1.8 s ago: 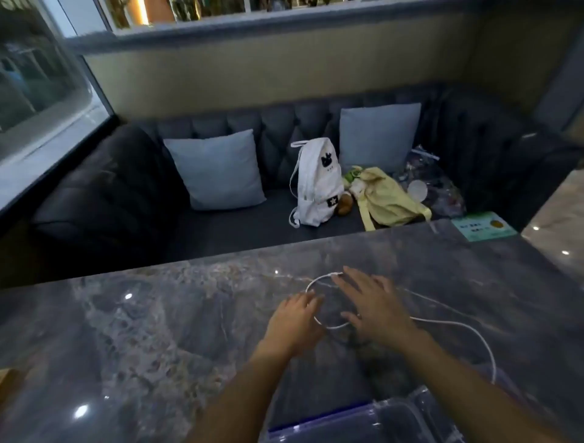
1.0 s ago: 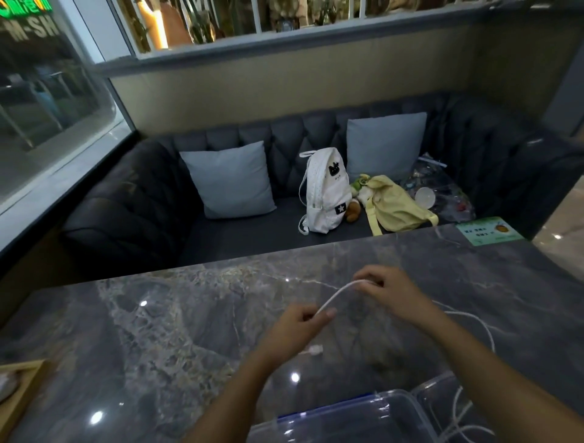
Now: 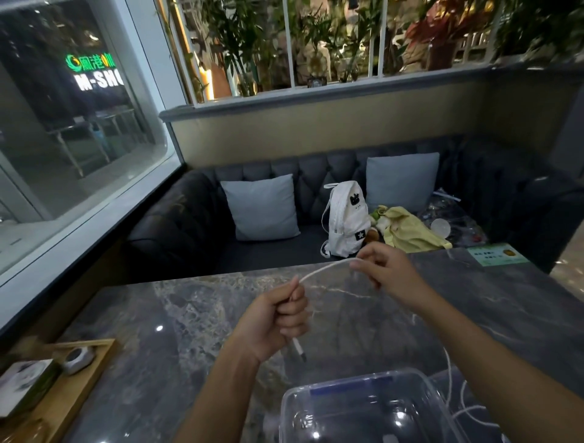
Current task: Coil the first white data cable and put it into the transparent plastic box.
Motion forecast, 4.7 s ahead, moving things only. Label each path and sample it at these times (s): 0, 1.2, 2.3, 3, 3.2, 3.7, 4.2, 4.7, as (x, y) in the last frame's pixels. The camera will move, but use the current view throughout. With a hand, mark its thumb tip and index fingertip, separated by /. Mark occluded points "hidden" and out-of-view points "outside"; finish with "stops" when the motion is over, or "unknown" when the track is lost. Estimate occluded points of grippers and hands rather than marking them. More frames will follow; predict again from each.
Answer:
white data cable: (401, 301) (330, 337) (316, 325) (272, 304) (273, 331) (313, 356) (292, 338) (284, 361)
left hand: (306, 279)/(296, 296) (295, 291)/(310, 314) (289, 287)/(286, 317) (223, 283)/(216, 311) (233, 284)/(236, 310) (294, 304)/(306, 339) (273, 313)/(258, 337) (262, 294)/(271, 323)
right hand: (350, 261)/(355, 264) (298, 321)/(299, 319) (318, 284)/(320, 306) (360, 315)/(328, 291) (342, 345)/(323, 353) (295, 324)/(299, 317) (340, 283)/(332, 275) (323, 378)/(317, 375)

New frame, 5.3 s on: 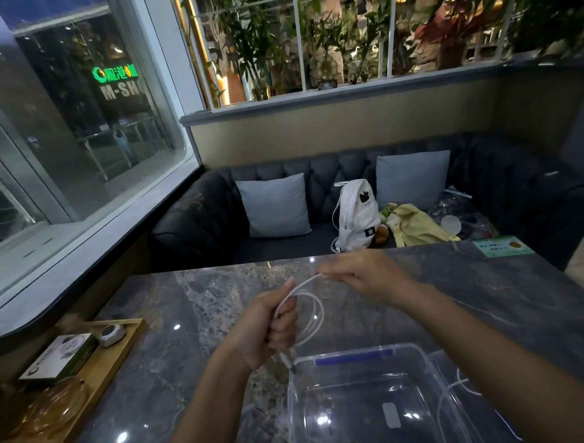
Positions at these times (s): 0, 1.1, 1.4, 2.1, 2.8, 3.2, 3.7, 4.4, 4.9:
white data cable: (299, 315) (304, 321) (295, 312) (300, 314) (305, 316) (307, 327) (317, 326) (324, 327) (329, 332)
left hand: (289, 279)/(278, 310) (287, 272)/(293, 303) (281, 269)/(277, 299) (281, 278)/(281, 304) (285, 281)/(279, 305) (296, 288)/(285, 313) (307, 287)/(298, 313) (309, 303)/(310, 320) (324, 339)/(330, 340)
right hand: (323, 273)/(310, 264) (300, 276)/(305, 292) (307, 289)/(305, 300) (299, 290)/(305, 295) (306, 326)/(306, 317) (336, 307)/(335, 306) (315, 294)/(322, 316) (322, 300)/(332, 320) (326, 299)/(334, 321)

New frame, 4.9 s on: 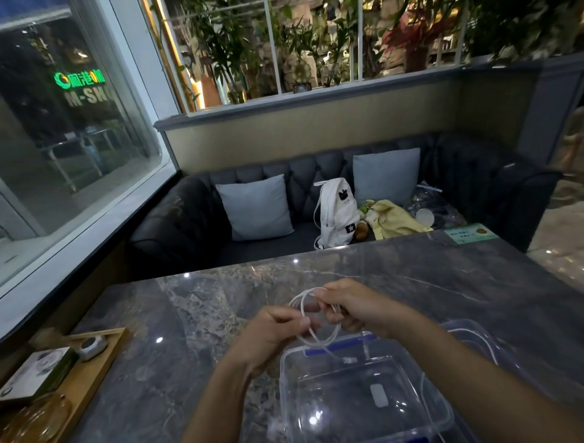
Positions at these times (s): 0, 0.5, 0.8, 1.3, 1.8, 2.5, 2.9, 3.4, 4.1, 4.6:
white data cable: (317, 317) (321, 314) (329, 325) (316, 309) (314, 319) (311, 333) (315, 354) (327, 360) (320, 333) (313, 336)
left hand: (312, 323)/(318, 324) (312, 293)/(305, 285) (320, 336)/(319, 300) (301, 319)/(307, 319) (297, 319)/(308, 328) (300, 342)/(300, 345) (296, 342)/(305, 348) (307, 355)/(305, 363) (282, 328)/(282, 330) (300, 330)/(306, 327)
right hand: (312, 287)/(320, 306) (318, 286)/(328, 305) (328, 302)/(339, 319) (334, 321)/(329, 320) (352, 324)/(327, 309) (325, 311)/(324, 308) (330, 345)/(336, 347) (340, 349)/(345, 359) (333, 309)/(335, 314) (329, 327)/(336, 338)

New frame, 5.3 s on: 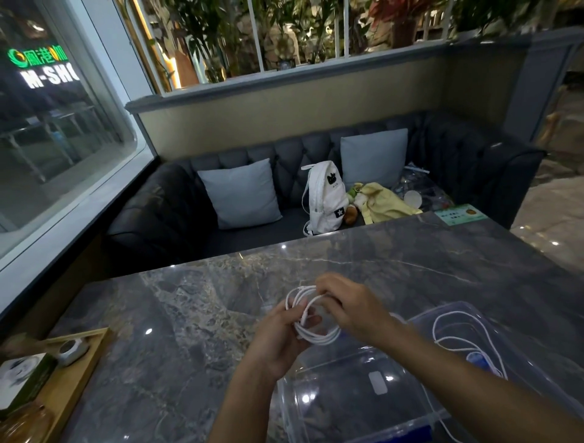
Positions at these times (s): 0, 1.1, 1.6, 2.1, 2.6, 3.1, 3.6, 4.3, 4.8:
white data cable: (313, 314) (321, 317) (321, 318) (321, 323) (348, 320) (364, 326) (351, 326) (343, 324) (327, 369)
left hand: (312, 305)/(320, 296) (311, 315)/(318, 305) (315, 313)/(310, 298) (305, 299)/(308, 302) (344, 308)/(348, 306) (338, 306)/(346, 313) (323, 313)/(337, 320) (314, 324)/(337, 340) (320, 373)/(320, 396)
right hand: (317, 292)/(319, 296) (319, 288)/(326, 292) (319, 297)/(326, 297) (318, 300)/(327, 302) (337, 304)/(354, 304) (362, 300)/(363, 308) (357, 297)/(354, 306) (355, 323)/(369, 338) (335, 363)/(340, 375)

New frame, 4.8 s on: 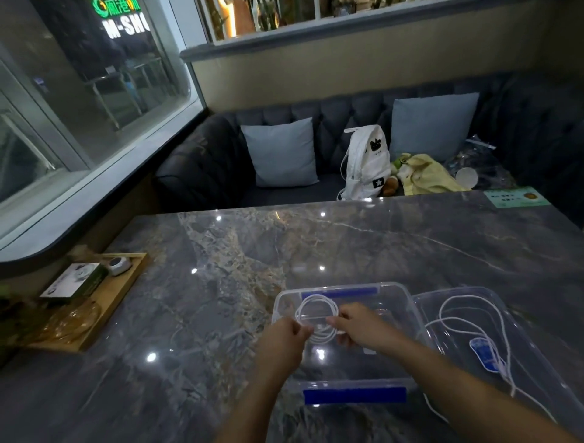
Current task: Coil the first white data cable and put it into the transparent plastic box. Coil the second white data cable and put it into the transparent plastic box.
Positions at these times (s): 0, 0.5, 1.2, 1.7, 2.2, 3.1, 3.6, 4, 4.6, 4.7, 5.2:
white data cable: (317, 318) (322, 331) stops
white data cable: (476, 336) (476, 336) (476, 336) (476, 336) (477, 338) (447, 297) (434, 280) (431, 292) (424, 298) (427, 298) (463, 270)
left hand: (310, 321)/(305, 339) (310, 334)/(306, 335) (386, 286)/(375, 287) (516, 373)/(510, 356) (521, 418)/(530, 402) (463, 238)/(461, 245) (407, 209)/(415, 218) (409, 223)/(422, 222) (434, 256)/(428, 263) (428, 258)/(416, 270) (387, 211)/(393, 231)
right hand: (326, 315)/(328, 327) (331, 324)/(334, 332) (390, 287)/(394, 290) (542, 383)/(539, 376) (528, 394)/(527, 397) (451, 275)/(445, 252) (440, 265)/(439, 278) (422, 281)/(416, 279) (423, 265)/(421, 265) (425, 269)/(428, 272) (463, 278)/(488, 256)

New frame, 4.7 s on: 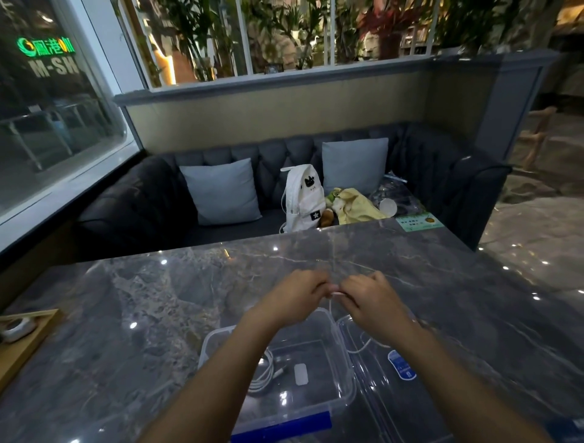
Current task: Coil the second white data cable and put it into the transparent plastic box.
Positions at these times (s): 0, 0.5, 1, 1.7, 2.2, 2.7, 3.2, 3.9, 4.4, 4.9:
white data cable: (338, 318) (366, 289) (351, 302) (304, 280) (309, 269) (297, 280) (274, 296) (274, 279) (277, 277) (259, 290)
left hand: (334, 281)/(327, 293) (295, 242)/(300, 259) (241, 262)/(236, 262) (271, 254)/(265, 270) (208, 251)/(207, 256) (190, 252)/(196, 258) (268, 279)/(276, 300) (239, 268)/(221, 296) (186, 263)/(169, 294) (219, 240)/(204, 269)
right hand: (335, 291)/(339, 294) (373, 296)/(390, 274) (383, 301)/(381, 296) (308, 271)/(306, 282) (322, 272)/(314, 257) (320, 283)/(322, 285) (264, 292)/(267, 290) (304, 281)/(296, 277) (340, 278)/(341, 272) (268, 284)/(270, 248)

